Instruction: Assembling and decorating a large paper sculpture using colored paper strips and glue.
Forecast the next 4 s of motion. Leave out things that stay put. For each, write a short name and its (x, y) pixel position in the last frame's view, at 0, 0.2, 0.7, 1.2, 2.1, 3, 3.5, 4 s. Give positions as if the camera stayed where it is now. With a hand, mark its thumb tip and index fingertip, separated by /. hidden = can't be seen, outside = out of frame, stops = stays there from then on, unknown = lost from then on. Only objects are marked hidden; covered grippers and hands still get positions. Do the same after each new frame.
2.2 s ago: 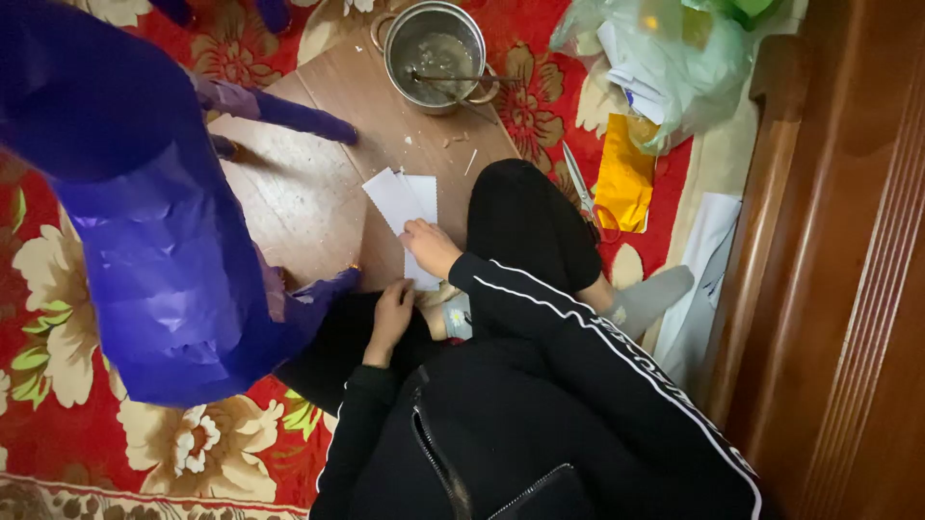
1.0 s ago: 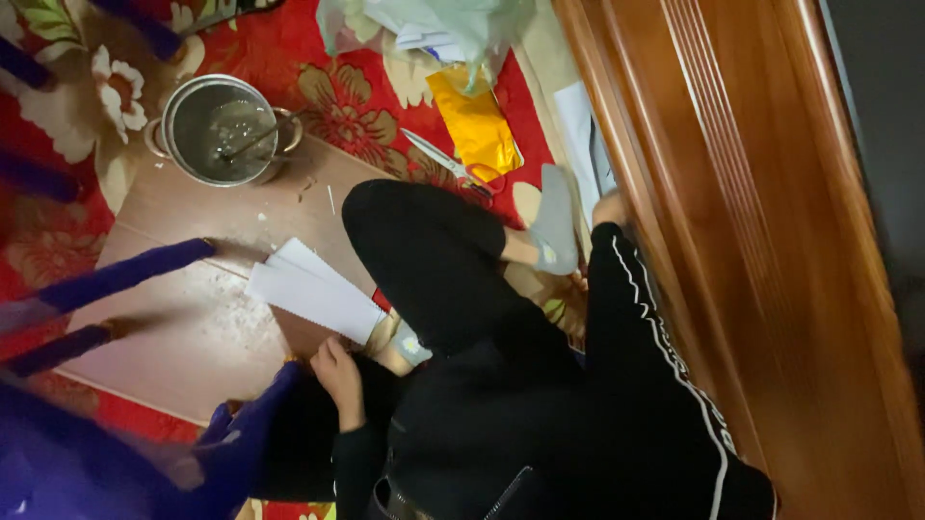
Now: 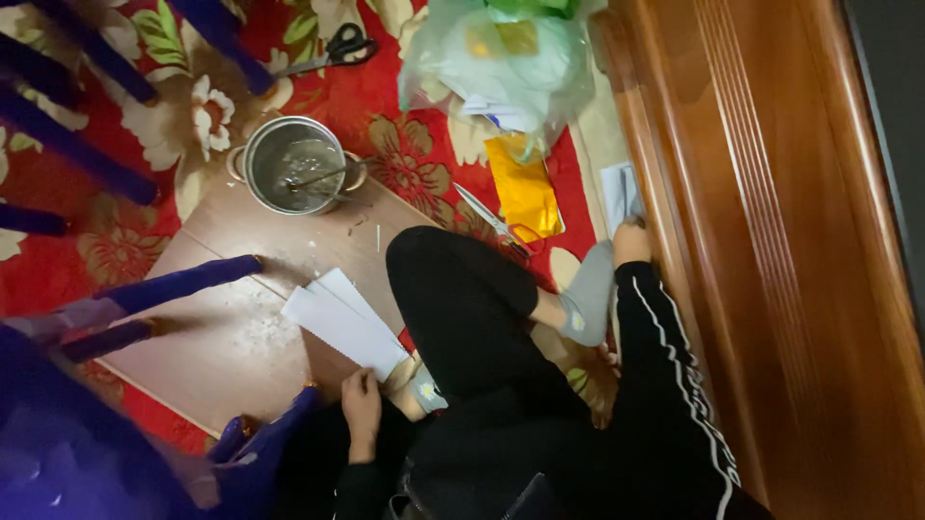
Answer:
stack of white and purple paper strips: (620, 195) (603, 167) (569, 177) stops
long white paper strips: hidden hidden hidden hidden hidden (499, 170) (417, 153) (424, 170)
right hand: (592, 198)/(595, 199) (586, 211)/(589, 211) (545, 224)/(562, 210) (538, 237)/(547, 217) (539, 234)/(543, 217) (524, 157)/(512, 137) (451, 201)/(438, 192) (517, 221)/(517, 215)

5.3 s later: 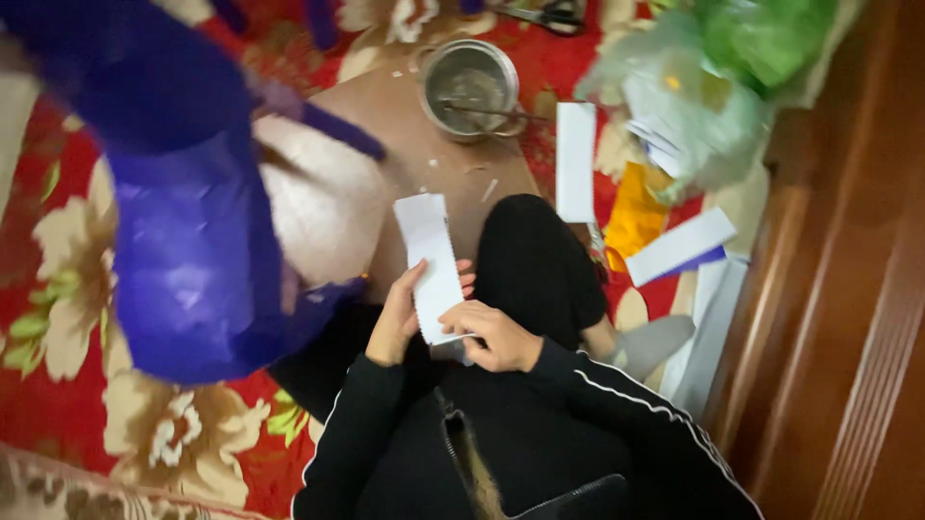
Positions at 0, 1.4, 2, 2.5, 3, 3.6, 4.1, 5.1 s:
bunch of zigzag-edged white and purple strips: (432, 269) (415, 262) (415, 293) (419, 291) (406, 280) (415, 280) stops
left hand: (425, 262)/(454, 258) (389, 257)/(400, 257) (416, 264)/(412, 256) (423, 268)/(426, 259) (394, 223)/(420, 212) (394, 274)/(443, 234) (438, 265)/(439, 222) (439, 265)/(448, 226)
right hand: (463, 338)/(466, 340) (463, 217)/(456, 220) (422, 309)/(418, 297) (440, 230)/(437, 222) (453, 283)/(445, 279) (440, 212)/(426, 199) stops

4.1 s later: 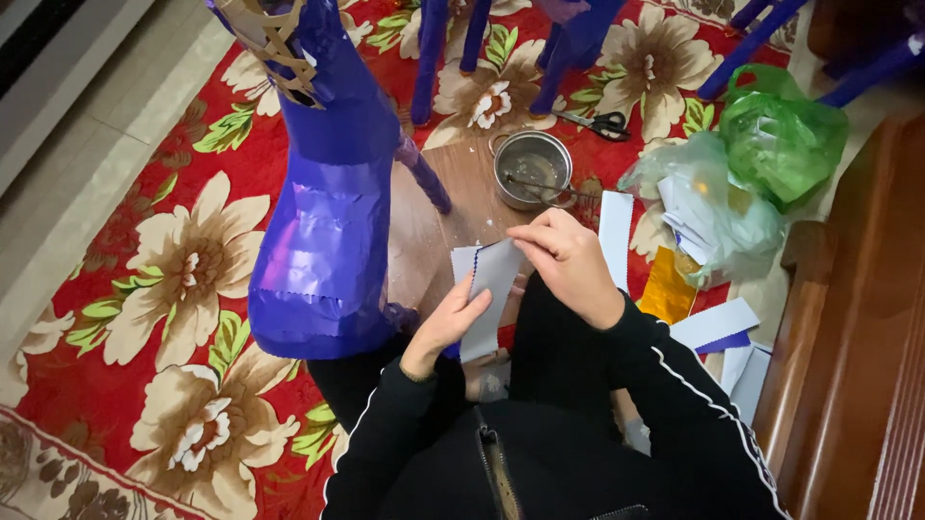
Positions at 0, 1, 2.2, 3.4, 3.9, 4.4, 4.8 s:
red-handled scissors: (622, 311) (622, 311) (622, 311) (622, 311) (622, 311) (618, 326) (649, 333)
bunch of zigzag-edged white and purple strips: (484, 296) (484, 298) (512, 246) (463, 266) (467, 302) (481, 306) (491, 309)
left hand: (496, 297)/(501, 263) (500, 294)/(511, 264) (501, 326)/(524, 308) (456, 257)/(467, 256) (461, 273)/(475, 279) (491, 279)/(494, 286) (483, 275)/(519, 297)
right hand: (517, 240)/(510, 234) (515, 241)/(506, 234) (545, 124)/(535, 118) (510, 318)/(498, 307) (490, 334)/(508, 363) (615, 358)/(623, 333) (629, 358)/(643, 319)

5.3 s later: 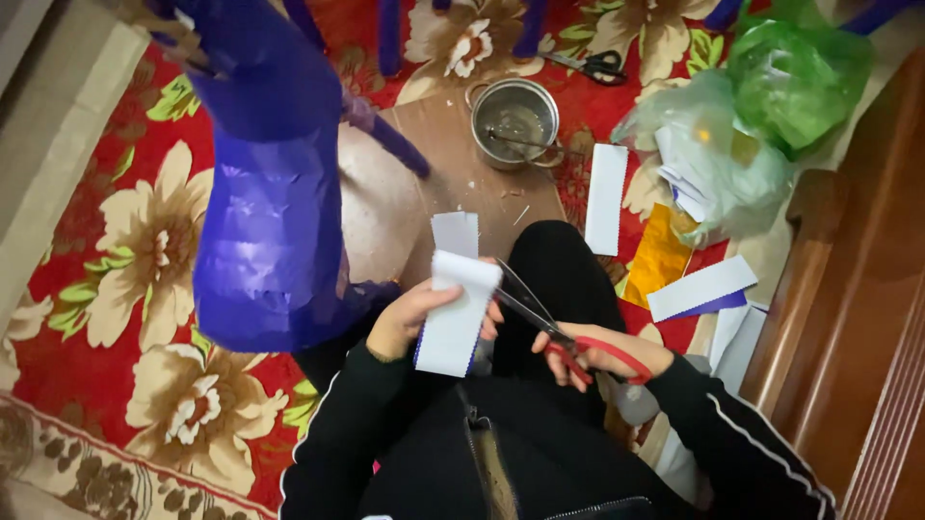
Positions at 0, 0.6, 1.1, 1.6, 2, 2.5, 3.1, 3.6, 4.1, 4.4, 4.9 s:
red-handled scissors: (556, 335) (528, 322) (532, 301) (503, 235) (540, 194) (490, 292) (485, 309) (499, 288) (488, 284) (496, 258) (604, 242)
bunch of zigzag-edged white and purple strips: (455, 313) (453, 323) (450, 309) (455, 307) (473, 251) (458, 233) (421, 230) (446, 249) (446, 255) (430, 317) (429, 306)
left hand: (461, 283)/(492, 293) (482, 307)/(486, 312) (475, 290)/(481, 289) (479, 291)/(482, 290) (452, 294)/(453, 288) (422, 247)/(473, 249) (451, 261)/(420, 228) (452, 281)/(418, 236) (451, 287)/(421, 243) (429, 312)/(424, 310) (439, 316)/(434, 308)
right hand: (598, 354)/(540, 350) (536, 329)/(526, 344) (537, 307)/(524, 312) (481, 276)/(488, 241) (510, 222)/(522, 191) (494, 280)/(476, 262) (480, 334)/(474, 312) (520, 276)/(474, 296) (495, 273)/(481, 298) (490, 260)/(495, 259) (610, 254)/(612, 236)

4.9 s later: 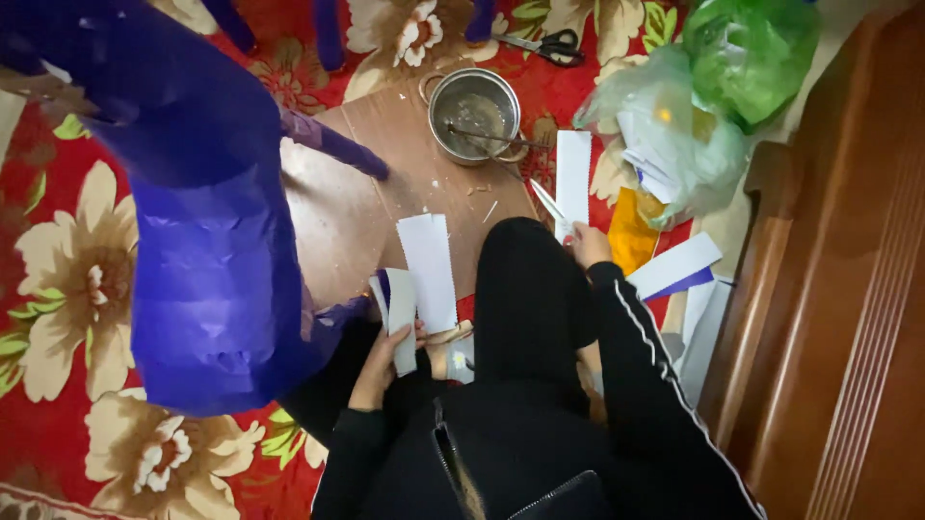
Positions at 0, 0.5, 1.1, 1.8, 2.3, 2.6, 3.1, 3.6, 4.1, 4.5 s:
red-handled scissors: (565, 227) (533, 195) stops
dark glue-spreading stick: hidden hidden (471, 153) (467, 200) (414, 235) (389, 254) (416, 291) (431, 299) (409, 267) (393, 252)
bunch of zigzag-edged white and purple strips: (396, 315) (451, 301) (466, 258) stops
single purple strip with white back: hidden hidden (418, 274) (409, 258) (398, 257) (398, 262) (395, 258) (395, 256) (403, 269) (402, 266)
left hand: (408, 324)/(402, 315) (450, 302)/(452, 299) (455, 285)/(453, 281) (406, 276)/(404, 278) (407, 270)/(401, 275) (406, 274)/(400, 277) (393, 274)/(395, 277) (425, 297)/(398, 277) (403, 284)/(404, 289) (413, 291)/(402, 288)
right hand: (572, 238)/(573, 219) (453, 274)/(455, 262) (470, 189)/(472, 170) (471, 204)/(468, 195) (462, 247)/(454, 246) (438, 269)/(421, 256) (471, 304)/(456, 300) (480, 321)/(467, 310) (459, 285)/(443, 275) (443, 272)/(422, 259)

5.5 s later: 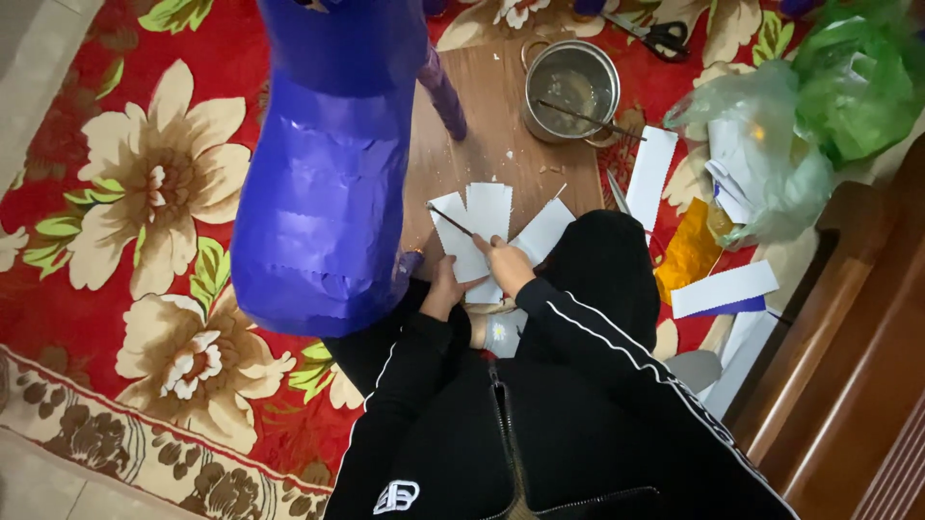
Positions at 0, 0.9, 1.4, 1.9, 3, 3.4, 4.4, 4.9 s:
dark glue-spreading stick: (460, 227) (576, 130) stops
single purple strip with white back: (458, 237) (476, 231) (452, 221) (359, 66) (348, 49) (348, 48) (337, 37) (334, 23)
large purple paper horse with woven frame: (330, 159) (330, 159) (330, 159) (330, 159) (343, 151) (348, 152) (346, 140) (342, 129)
left hand: (458, 249)/(453, 251) (451, 244)/(457, 238) (394, 241)/(388, 229) (228, 2)/outside outside outside outside outside
right hand: (494, 256)/(478, 238) (490, 247)/(489, 243) (501, 229)/(499, 212) (435, 30)/(440, 43) outside outside outside outside

